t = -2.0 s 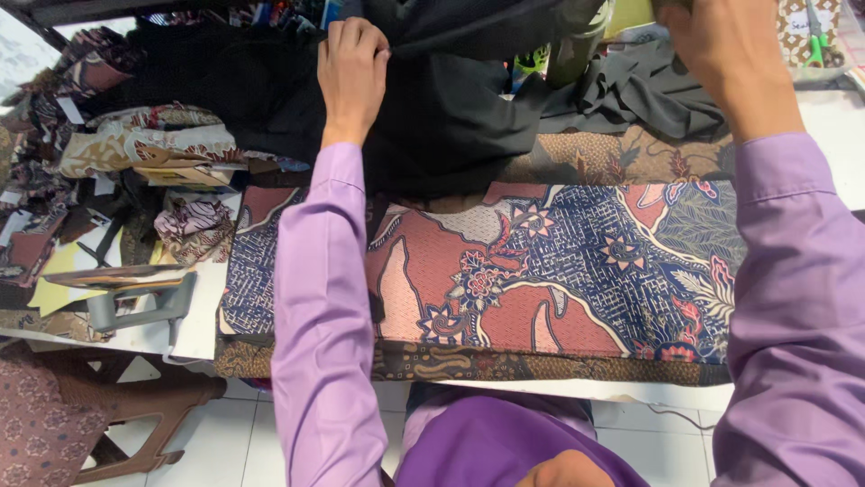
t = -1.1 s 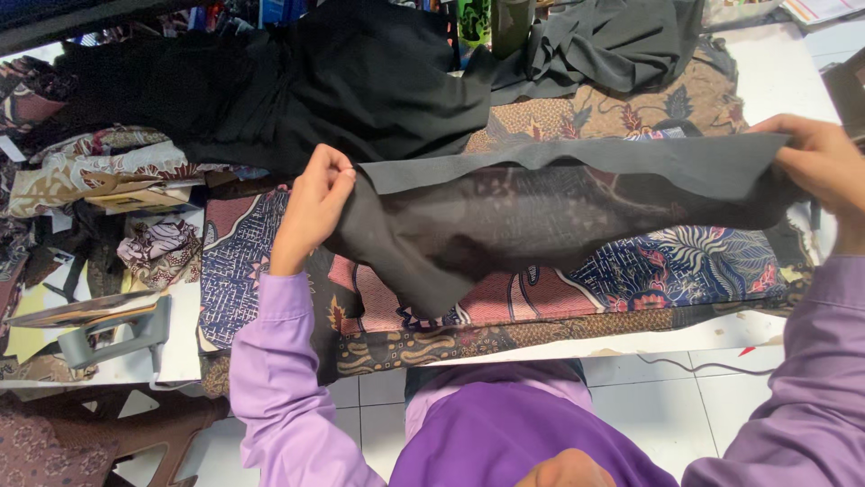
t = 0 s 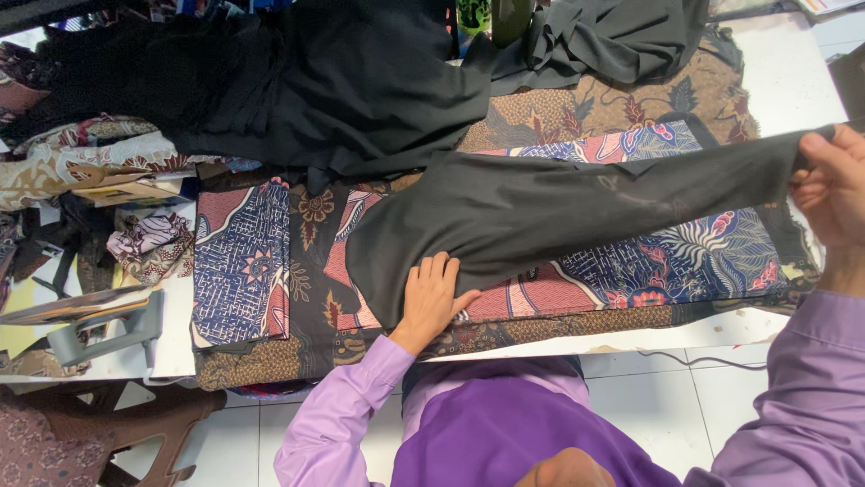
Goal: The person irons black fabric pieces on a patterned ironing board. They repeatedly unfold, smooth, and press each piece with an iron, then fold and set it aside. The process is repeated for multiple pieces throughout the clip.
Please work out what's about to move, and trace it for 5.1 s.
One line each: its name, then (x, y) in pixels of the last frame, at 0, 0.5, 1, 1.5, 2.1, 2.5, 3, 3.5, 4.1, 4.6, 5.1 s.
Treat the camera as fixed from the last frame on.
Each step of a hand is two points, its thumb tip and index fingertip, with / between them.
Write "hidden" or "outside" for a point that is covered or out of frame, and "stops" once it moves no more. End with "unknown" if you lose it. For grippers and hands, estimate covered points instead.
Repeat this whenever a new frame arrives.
black fabric panel: (554, 210) (567, 110) (551, 145) (547, 205) (546, 220) (546, 225) (540, 230) (531, 234) (508, 242) (505, 241) (496, 239)
left hand: (473, 298)/(455, 261) (326, 150)/(327, 136) (302, 237)/(307, 213) (369, 299)/(374, 283) (371, 311)/(375, 296) (360, 317)/(367, 303) (481, 228)/(485, 202) (475, 261)/(479, 231) (340, 304)/(318, 295) (332, 277)/(320, 280) (372, 298)/(357, 284)
right hand: (809, 149)/(803, 156) (815, 33)/(834, 10) (832, 127)/(847, 110) (757, 219)/(763, 208) (760, 244)/(769, 233) (758, 251)/(770, 243) (664, 164)/(666, 150) (642, 166)/(641, 147) (620, 178)/(628, 153) (613, 174)/(621, 148) (611, 172)/(618, 148)

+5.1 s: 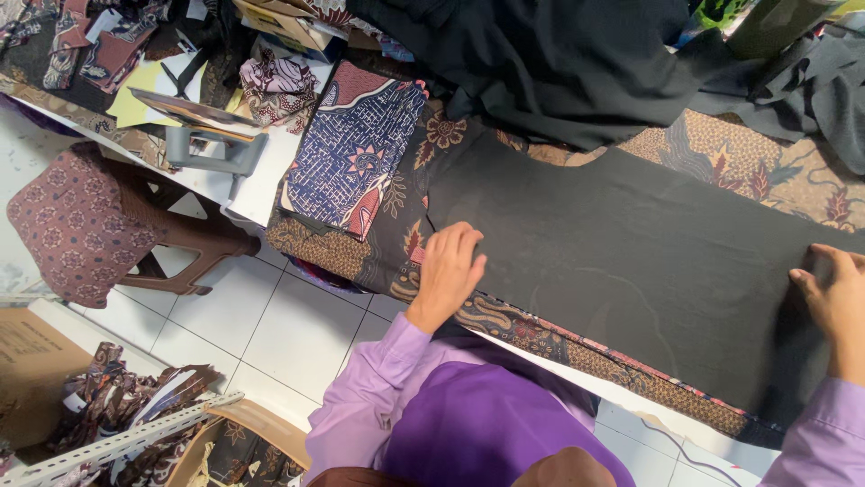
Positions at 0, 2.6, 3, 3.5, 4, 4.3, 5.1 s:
black fabric panel: (622, 264) (649, 256) stops
clothes iron with grey handle: outside outside outside outside (716, 235) (560, 172) (492, 151)
left hand: (477, 253)/(472, 233) (547, 295)/(548, 260) (529, 294)/(528, 267) (490, 283)/(490, 262) (430, 243)/(425, 230) (431, 246)/(424, 235) (441, 249)/(433, 243)
right hand: (787, 266)/(818, 246) (803, 351)/(845, 339) (858, 360)/outside unknown

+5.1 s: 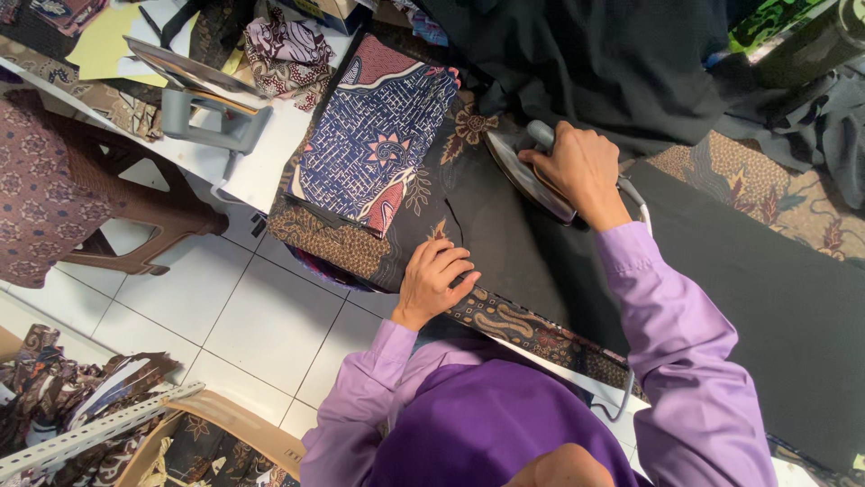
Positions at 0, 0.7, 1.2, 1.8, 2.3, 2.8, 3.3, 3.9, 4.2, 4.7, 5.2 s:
black fabric panel: (703, 271) (703, 271) (703, 271) (703, 271) (703, 271) (703, 271) (703, 271) (703, 271) (703, 271) (703, 271) (710, 319)
clothes iron with grey handle: (541, 173) (527, 197) (510, 219) (514, 255) (517, 258) (536, 289) (561, 286) outside outside outside outside
left hand: (475, 275)/(467, 267) (480, 277)/(473, 271) (466, 270)/(460, 264) (447, 267)/(440, 254) (445, 273)/(433, 250) (444, 276)/(428, 247) (451, 271)/(434, 246) (480, 275)/(474, 253) (481, 273)/(470, 262) (506, 267)/(506, 253) (562, 268)/(539, 266)
right hand: (521, 154)/(563, 148) (503, 181)/(543, 172) (486, 210)/(524, 200) (488, 237)/(525, 230) (491, 242)/(525, 235) (493, 282)/(522, 276) (497, 281)/(529, 274) outside outside outside (551, 302)/(574, 256)

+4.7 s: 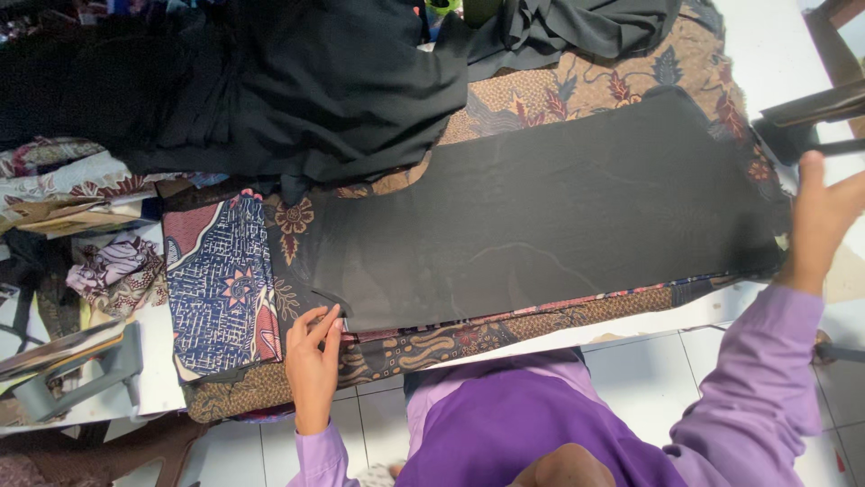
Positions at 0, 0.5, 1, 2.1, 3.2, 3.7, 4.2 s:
black fabric panel: (527, 223) (539, 217) (584, 208) (687, 263) (661, 290) hidden hidden
pink and navy batik panel: hidden (320, 278) (403, 228) (652, 200) (612, 246) (164, 273) (214, 297)
left hand: (340, 322)/(337, 311) (371, 291)/(354, 304) (357, 292)/(339, 306) (578, 221)/(575, 204) (610, 236)/(632, 208) (159, 277)/(146, 262) (333, 249)/(303, 236)
right hand: (799, 165)/(837, 150) (377, 324)/(363, 279) (433, 223)/(421, 207) (576, 288)/(614, 234) (661, 238)/(665, 232) (603, 223)/(606, 208) (541, 233)/(536, 209)

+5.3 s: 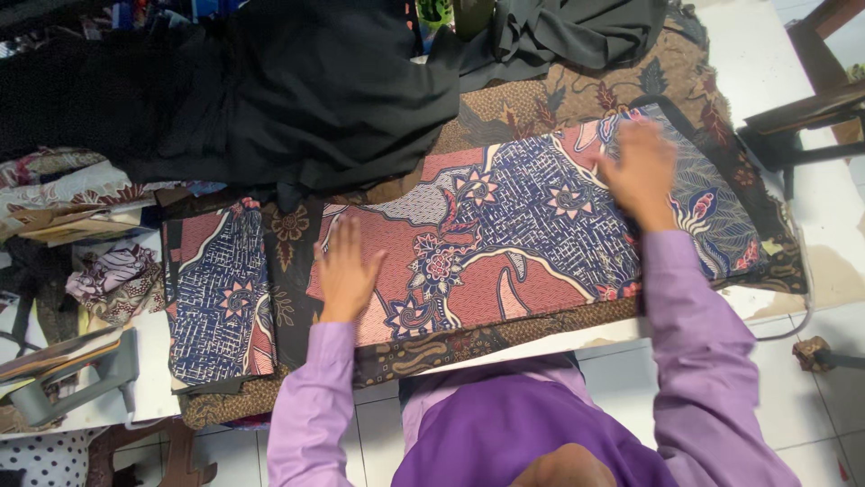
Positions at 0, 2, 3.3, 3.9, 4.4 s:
black fabric panel: hidden hidden (316, 78) (329, 96) (325, 105)
crumpled dark grey cloth: (574, 34) hidden (470, 23) stops
left hand: (392, 251)/(362, 216) (361, 182)/(351, 182) (323, 147)/(317, 146) (323, 172)/(312, 171) (326, 169)/(322, 173)

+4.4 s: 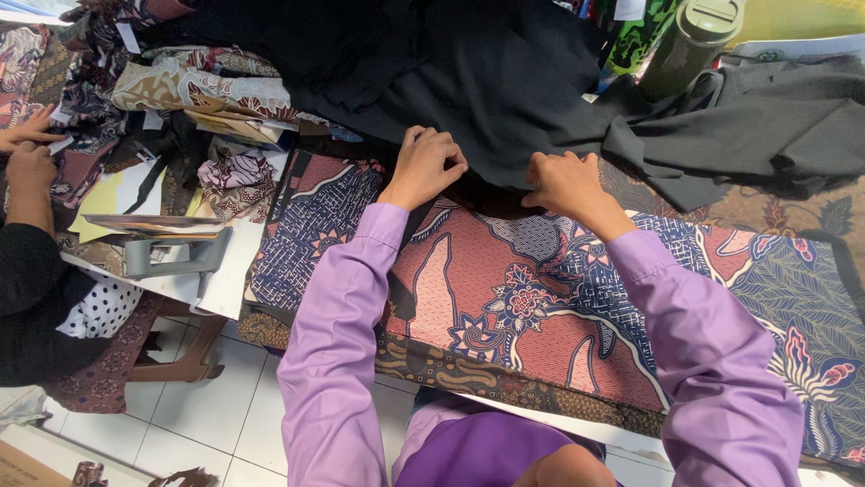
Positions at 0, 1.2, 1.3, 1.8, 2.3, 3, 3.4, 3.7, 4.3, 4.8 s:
black fabric panel: (493, 108) (492, 90) (485, 68) (489, 27) (561, 13) (657, 222) (628, 280) (621, 259) (696, 269) (709, 195)
left hand: (465, 167)/(459, 168) (473, 163)/(472, 173) (457, 156)/(455, 163) (439, 78)/(424, 45) unknown
right hand: (524, 202)/(532, 181) (505, 132)/(507, 135) (529, 101)/(532, 104) (594, 48)/(574, 7) (783, 8)/(790, 0) outside (844, 334)/(827, 321) (768, 382)/(797, 389) outside outside

